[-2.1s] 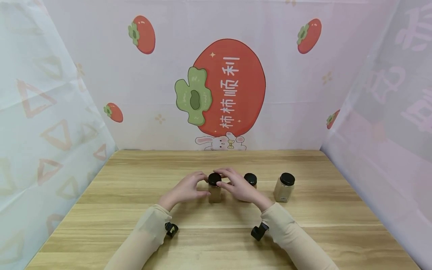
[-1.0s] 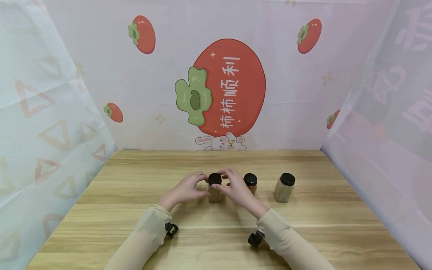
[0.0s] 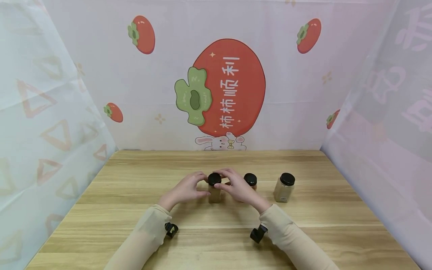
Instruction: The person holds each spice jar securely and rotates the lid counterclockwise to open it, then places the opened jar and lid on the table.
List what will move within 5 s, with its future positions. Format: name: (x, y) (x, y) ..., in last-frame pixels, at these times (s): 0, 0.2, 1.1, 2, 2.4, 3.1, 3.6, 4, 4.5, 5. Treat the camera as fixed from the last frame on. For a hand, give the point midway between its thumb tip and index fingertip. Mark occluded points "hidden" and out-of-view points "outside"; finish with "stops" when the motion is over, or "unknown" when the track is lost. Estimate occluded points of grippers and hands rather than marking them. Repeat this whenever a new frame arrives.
black screw lid: (215, 178) (215, 178) (216, 173) (219, 171) (219, 172) (218, 175) (218, 176) (219, 177) (220, 182) (220, 187)
right hand: (214, 180) (214, 179) (216, 174) (218, 172) (218, 172) (219, 176) (219, 177) (219, 178) (220, 183) (220, 189)

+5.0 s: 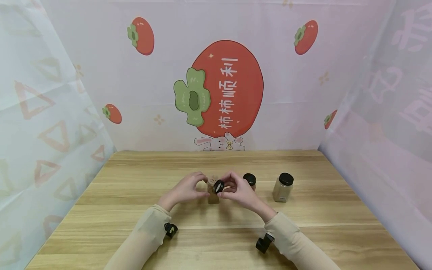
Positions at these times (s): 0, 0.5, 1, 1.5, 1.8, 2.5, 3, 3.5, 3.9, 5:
black screw lid: (219, 187) (217, 193) (216, 200) (214, 205) (215, 209) (215, 211) (215, 213) (201, 227) stops
right hand: (219, 189) (218, 196) (218, 203) (216, 208) (217, 210) (217, 213) (217, 215) (215, 217) (211, 222) (203, 230)

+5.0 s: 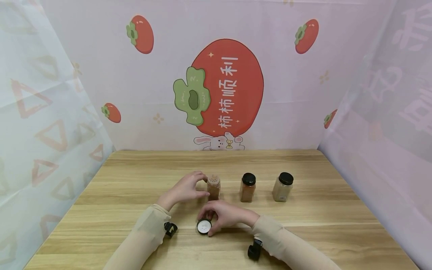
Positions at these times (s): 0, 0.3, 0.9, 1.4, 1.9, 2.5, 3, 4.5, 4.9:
black screw lid: (205, 227) (208, 225) (214, 223) stops
left hand: (209, 189) (209, 189) (209, 189) (209, 189) (206, 191) (211, 202) (225, 205) (243, 187) (245, 188)
right hand: (203, 229) (206, 228) (213, 225) (214, 225) (219, 221) (233, 213) (246, 209) (257, 183) (255, 179)

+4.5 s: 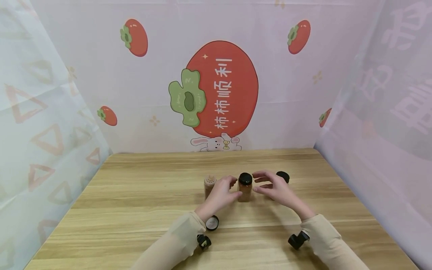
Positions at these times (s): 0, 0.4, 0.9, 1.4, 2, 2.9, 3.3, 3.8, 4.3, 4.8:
right hand: (254, 183) (251, 179) (245, 178) stops

